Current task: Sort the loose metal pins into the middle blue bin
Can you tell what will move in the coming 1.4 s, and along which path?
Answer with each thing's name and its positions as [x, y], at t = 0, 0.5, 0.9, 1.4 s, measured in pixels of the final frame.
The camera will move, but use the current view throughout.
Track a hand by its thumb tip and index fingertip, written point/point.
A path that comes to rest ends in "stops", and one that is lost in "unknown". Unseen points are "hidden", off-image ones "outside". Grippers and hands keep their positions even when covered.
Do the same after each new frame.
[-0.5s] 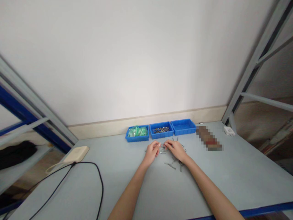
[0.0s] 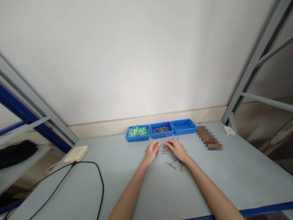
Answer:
small metal pin: [164, 144] [164, 145] [166, 132] hidden
right hand: [165, 143]/[164, 147] [165, 145]/[165, 150] [166, 132]/[166, 139] [186, 137]/[187, 139]

